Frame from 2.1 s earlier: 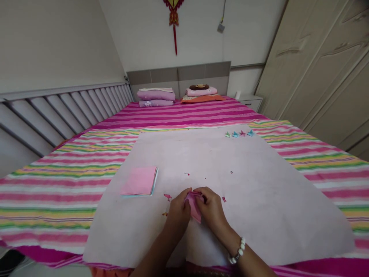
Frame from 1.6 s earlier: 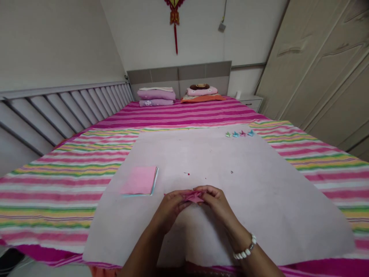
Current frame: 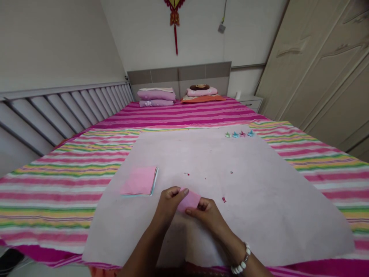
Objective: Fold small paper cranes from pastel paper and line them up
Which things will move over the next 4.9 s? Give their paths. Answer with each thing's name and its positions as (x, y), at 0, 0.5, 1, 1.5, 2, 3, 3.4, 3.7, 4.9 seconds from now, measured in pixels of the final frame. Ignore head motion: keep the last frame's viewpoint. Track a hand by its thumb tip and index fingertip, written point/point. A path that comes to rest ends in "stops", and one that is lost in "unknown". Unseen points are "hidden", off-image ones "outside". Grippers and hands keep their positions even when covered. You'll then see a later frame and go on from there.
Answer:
folded pink origami paper: (189, 200) (190, 199) (191, 194) (192, 193) (193, 195) (191, 197) stops
left hand: (189, 189)/(184, 200) (191, 190)/(190, 195) (183, 191)/(183, 205) (185, 195)/(180, 189) (186, 198)/(185, 191) (186, 200)/(187, 189) (186, 202)/(187, 185) (186, 202)/(186, 194) (184, 203)/(192, 198)
right hand: (186, 210)/(187, 210) (196, 192)/(197, 200) (198, 193)/(199, 199) (199, 196)/(200, 183) (199, 196)/(198, 186) (200, 198)/(198, 197) (201, 199)/(199, 197) (201, 199)/(199, 198) (200, 200)/(195, 191)

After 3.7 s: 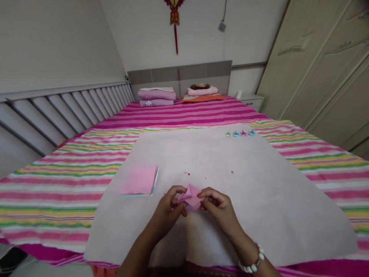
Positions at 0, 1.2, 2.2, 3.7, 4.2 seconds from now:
left hand: (186, 202)/(186, 194) (185, 203)/(192, 198) (178, 194)/(180, 186) (192, 199)/(188, 205) (193, 197)/(187, 205)
right hand: (201, 199)/(199, 198) (200, 199)/(196, 190) (203, 200)/(199, 203) (193, 198)/(195, 201) (194, 196)/(196, 202)

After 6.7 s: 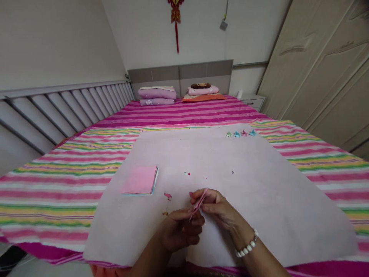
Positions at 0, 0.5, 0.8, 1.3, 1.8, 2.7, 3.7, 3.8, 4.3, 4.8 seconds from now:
folded pink origami paper: (198, 205) (197, 198) (195, 199) (193, 201) (194, 207) (193, 203) (188, 199) stops
left hand: (194, 212)/(193, 218) (184, 189)/(194, 191) (195, 199)/(196, 201) (192, 199)/(190, 203) (186, 200)/(190, 200) (195, 204)/(189, 201) (197, 201)/(197, 198) (196, 201)/(196, 198) (190, 197)/(186, 199) (193, 201)/(183, 200)
right hand: (201, 208)/(195, 196) (197, 197)/(197, 199) (195, 200)/(197, 203) (198, 201)/(200, 202) (202, 204)/(201, 201) (195, 200)/(196, 204) (194, 198)/(199, 203) (195, 198)/(202, 203) (198, 197)/(203, 204) (197, 201)/(196, 201)

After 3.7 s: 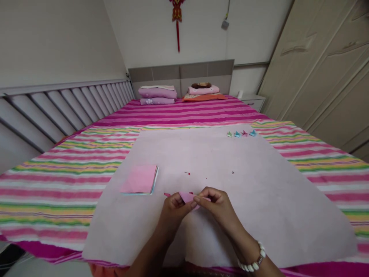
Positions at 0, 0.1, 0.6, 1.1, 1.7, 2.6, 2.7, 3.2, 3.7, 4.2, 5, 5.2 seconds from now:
folded pink origami paper: (189, 199) (189, 198) (188, 196) (188, 199) (196, 202) (194, 200) (194, 195) (195, 193) (194, 200) stops
left hand: (198, 201)/(197, 198) (197, 201)/(196, 198) (190, 197)/(186, 198) (193, 201)/(183, 200) (192, 204)/(187, 203) (194, 196)/(192, 198) (198, 199)/(194, 194) (196, 199)/(187, 188) (191, 196)/(194, 190) (197, 208)/(196, 192) (196, 192)/(197, 191) (192, 187)/(196, 192)
right hand: (195, 198)/(199, 203) (195, 198)/(202, 203) (199, 197)/(204, 204) (197, 202)/(196, 201) (199, 192)/(200, 204) (195, 194)/(195, 198) (195, 196)/(194, 199) (199, 192)/(196, 195) (201, 196)/(194, 190) (201, 193)/(198, 188) (193, 200)/(197, 204) (192, 200)/(196, 208)

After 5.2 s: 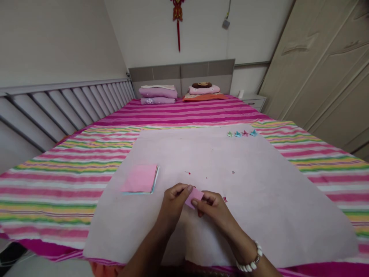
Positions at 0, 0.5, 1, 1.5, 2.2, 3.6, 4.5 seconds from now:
left hand: (192, 187)/(196, 191) (196, 189)/(194, 200) (192, 188)/(193, 196) (193, 190)/(194, 196) (191, 195)/(185, 193) (194, 199)/(185, 195) (196, 200)/(197, 195)
right hand: (192, 200)/(196, 207) (191, 199)/(193, 212) (190, 204)/(192, 211) (194, 197)/(194, 208) (192, 200)/(191, 205) (199, 196)/(202, 192) (197, 198)/(197, 196)

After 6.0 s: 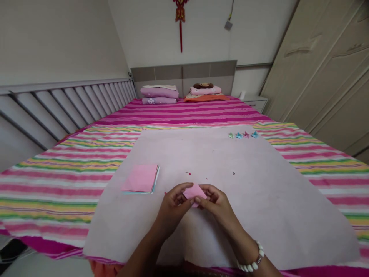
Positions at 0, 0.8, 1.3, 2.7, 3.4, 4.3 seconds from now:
folded pink origami paper: (195, 193) (195, 195) (196, 194) (196, 198) (197, 201) (197, 201)
left hand: (195, 198)/(192, 185) (189, 190)/(190, 204) (191, 192)/(191, 197) (196, 198)/(199, 196) (194, 199)/(198, 195) (195, 201)/(194, 198)
right hand: (195, 197)/(194, 189) (197, 195)/(200, 201) (201, 191)/(200, 197) (198, 194)/(198, 192) (199, 198)/(198, 197) (202, 195)/(199, 193)

